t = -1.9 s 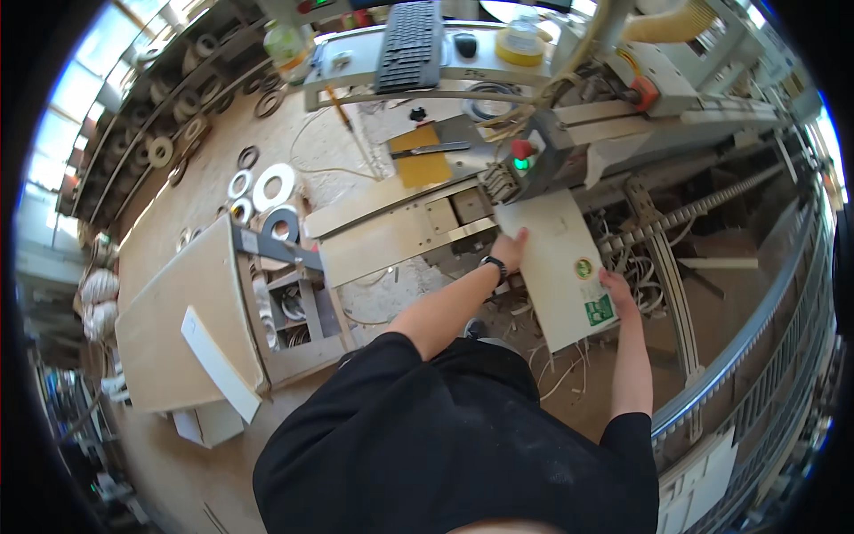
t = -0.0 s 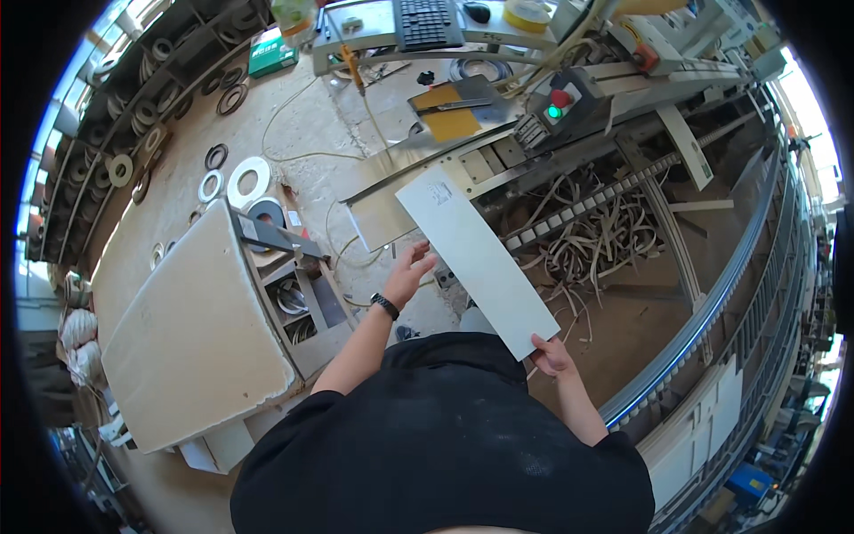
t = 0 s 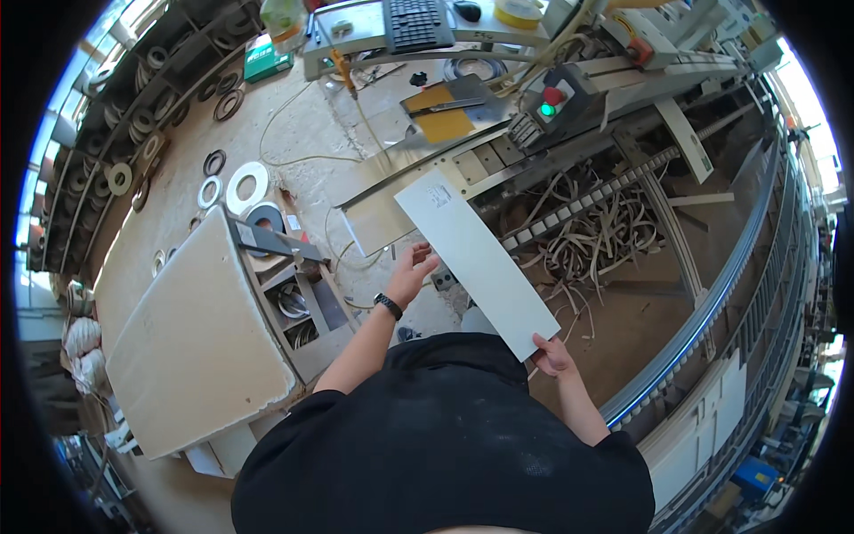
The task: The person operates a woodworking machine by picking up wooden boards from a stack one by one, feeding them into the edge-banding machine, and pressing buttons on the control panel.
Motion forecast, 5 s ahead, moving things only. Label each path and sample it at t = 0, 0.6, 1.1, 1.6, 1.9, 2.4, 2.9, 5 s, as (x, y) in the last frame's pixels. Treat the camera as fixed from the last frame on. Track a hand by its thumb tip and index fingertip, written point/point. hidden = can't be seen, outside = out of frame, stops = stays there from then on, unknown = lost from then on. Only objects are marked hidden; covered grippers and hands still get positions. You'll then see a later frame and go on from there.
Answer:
long narrow white board: (478, 262) (507, 223) (577, 213) (739, 114) stops
left hand: (424, 256)/(422, 245) (480, 215)/(477, 231) (522, 184)/(523, 203) (539, 165)/(538, 172) (466, 224)/(470, 226) (492, 296)/(500, 294) (495, 421)/(495, 421) outside/(501, 533)
right hand: (531, 339)/(528, 319) (542, 313)/(537, 297) (597, 273)/(590, 265) (601, 285)/(610, 286) (515, 391)/(516, 391) (475, 439)/(477, 435) (403, 507)/(405, 505) outside

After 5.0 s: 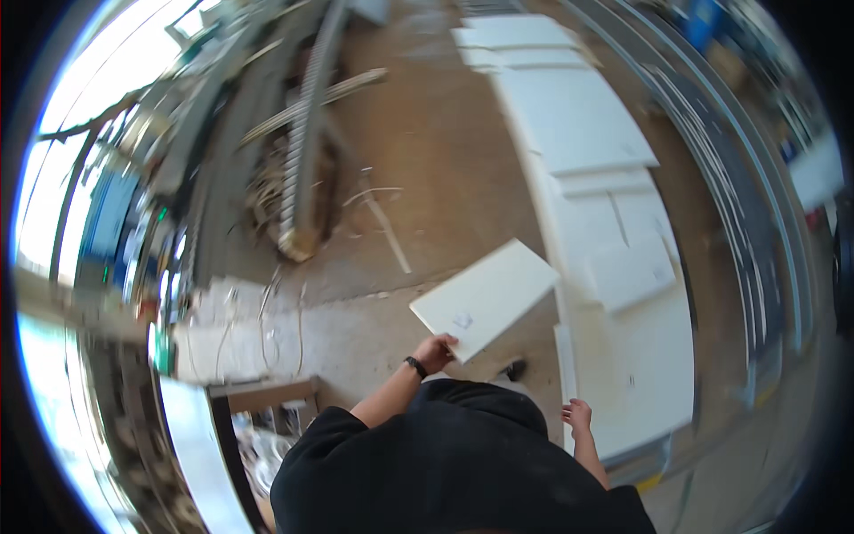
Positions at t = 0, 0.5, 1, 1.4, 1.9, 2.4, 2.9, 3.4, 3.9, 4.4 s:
medium white rectangular board: (483, 298) (286, 366) (210, 329) (165, 278) (164, 268) (163, 239) (174, 204) (169, 182) stops
left hand: (447, 345)/(455, 342) (326, 402)/(337, 380) (247, 379)/(253, 361) (196, 314)/(199, 305) (199, 289)/(205, 287) (202, 262)/(212, 267) (204, 225)/(214, 231) (188, 248)/(193, 252) (129, 300)/(127, 299) (139, 275)/(138, 273)
right hand: (571, 406)/(569, 402) (484, 280)/(484, 275) (307, 264)/(312, 265) (240, 252)/(251, 252) (222, 255)/(234, 254) (228, 230)/(238, 229) (234, 192)/(244, 192) (267, 181)/(265, 188) (263, 273)/(268, 271) (255, 260)/(259, 256)

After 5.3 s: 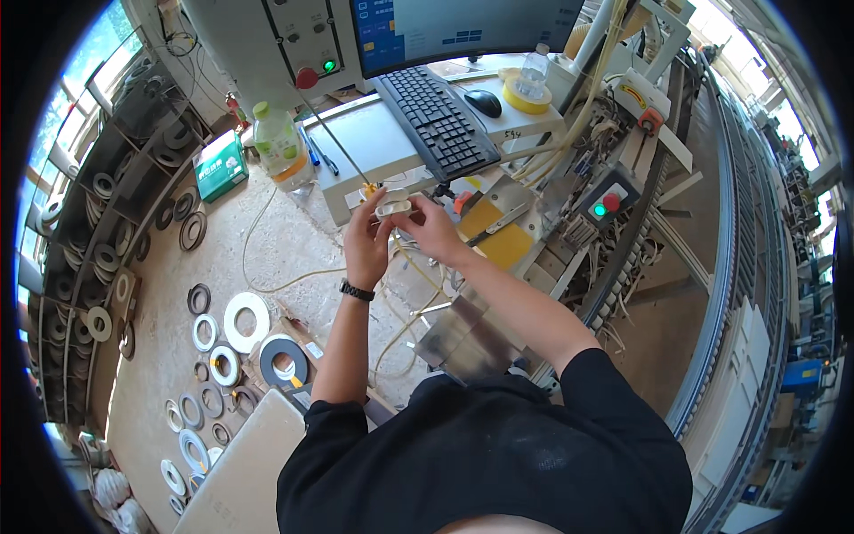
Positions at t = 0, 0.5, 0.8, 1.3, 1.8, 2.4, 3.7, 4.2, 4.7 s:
right hand: (395, 221)/(398, 208) (400, 214)/(407, 203) (402, 217)/(407, 209) (405, 225)/(402, 207) (405, 219)/(402, 205) (458, 260)/(460, 240) (633, 526)/(634, 523) outside outside

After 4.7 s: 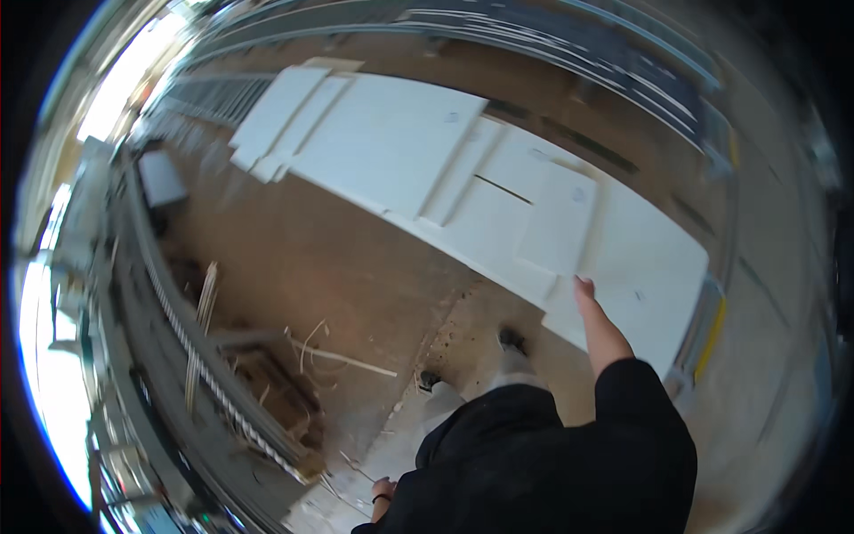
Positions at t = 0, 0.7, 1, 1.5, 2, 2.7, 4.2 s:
small white rectangular board: (558, 218) (530, 217) (441, 309) (315, 531) outside (266, 527) (172, 417)
left hand: (377, 463)/(371, 455) (509, 490)/(503, 486) (495, 501)/(487, 497) outside outside outside/(285, 530) (282, 447)/(269, 434)
right hand: (568, 282)/(569, 288) (545, 256)/(537, 257) (479, 357)/(466, 346) (356, 527)/(345, 517) (289, 533)/(291, 530) (284, 490)/(291, 486) (471, 439)/(469, 432)

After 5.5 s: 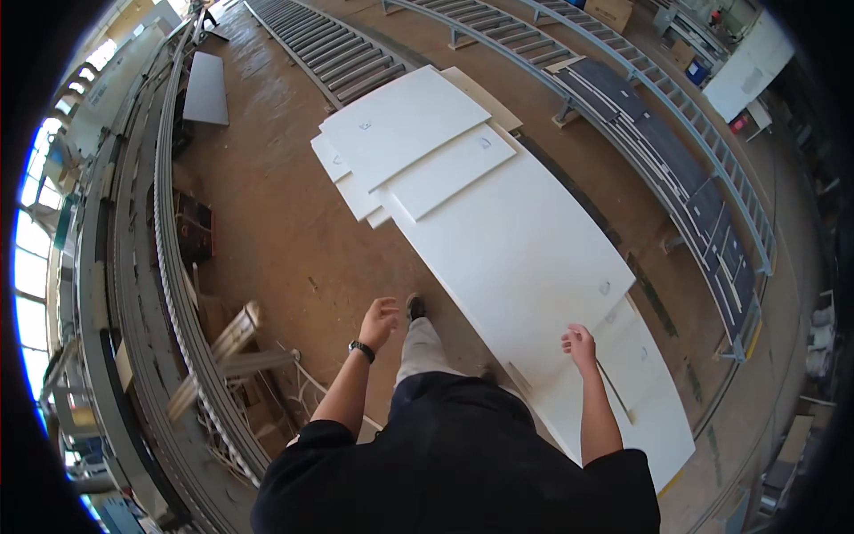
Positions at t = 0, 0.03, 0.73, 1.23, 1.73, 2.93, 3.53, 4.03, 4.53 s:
large wide white board: (404, 127) (404, 127) (397, 125) (368, 164) (330, 415) outside outside outside outside
left hand: (396, 319)/(396, 304) (389, 303)/(388, 288) (380, 198)/(367, 201) (365, 259)/(369, 241) (359, 469)/(353, 434) outside outside outside outside
right hand: (571, 340)/(566, 333) (570, 335)/(565, 329) (524, 367)/(524, 362) (528, 321)/(526, 316) (516, 226)/(510, 225) (267, 511)/(288, 509) outside outside (267, 532)/(279, 529)

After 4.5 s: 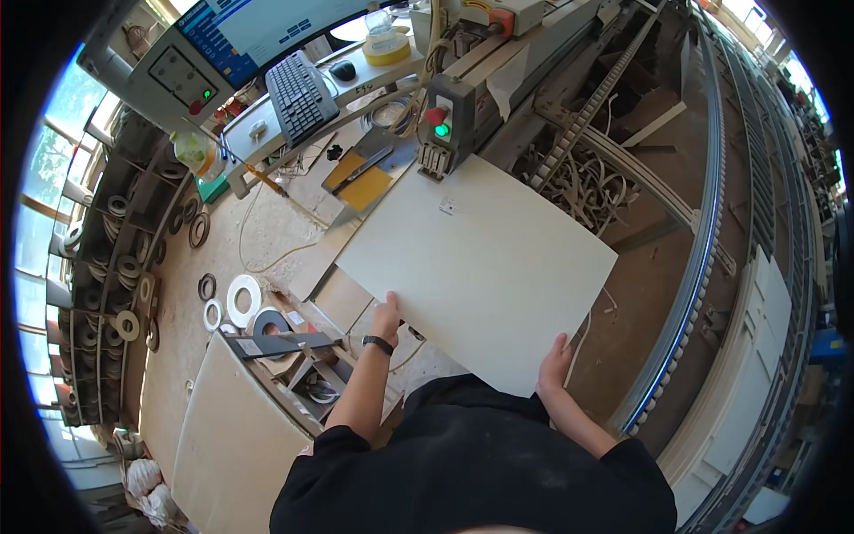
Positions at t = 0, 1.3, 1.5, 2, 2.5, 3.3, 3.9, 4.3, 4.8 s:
large wide white board: (478, 271) (540, 83) stops
oblong white board: (768, 353) (768, 353) (768, 353) (768, 353) (761, 348) (752, 370) (700, 460) (607, 451) (439, 341)
left hand: (390, 291)/(404, 300) (657, 425)/(673, 411) (671, 433)/(683, 422) (720, 376)/(716, 368) (751, 340)/(742, 328) (733, 386)/(732, 382) (666, 476)/(670, 466) (536, 485)/(551, 471) (379, 353)/(387, 344)
right hand: (564, 334)/(550, 340) (565, 508)/(560, 504) (583, 518)/(580, 515) (609, 511)/(603, 509) (647, 512)/(642, 511) (663, 504)/(659, 501) (707, 467)/(702, 463) (670, 458)/(667, 445) (512, 365)/(515, 351)

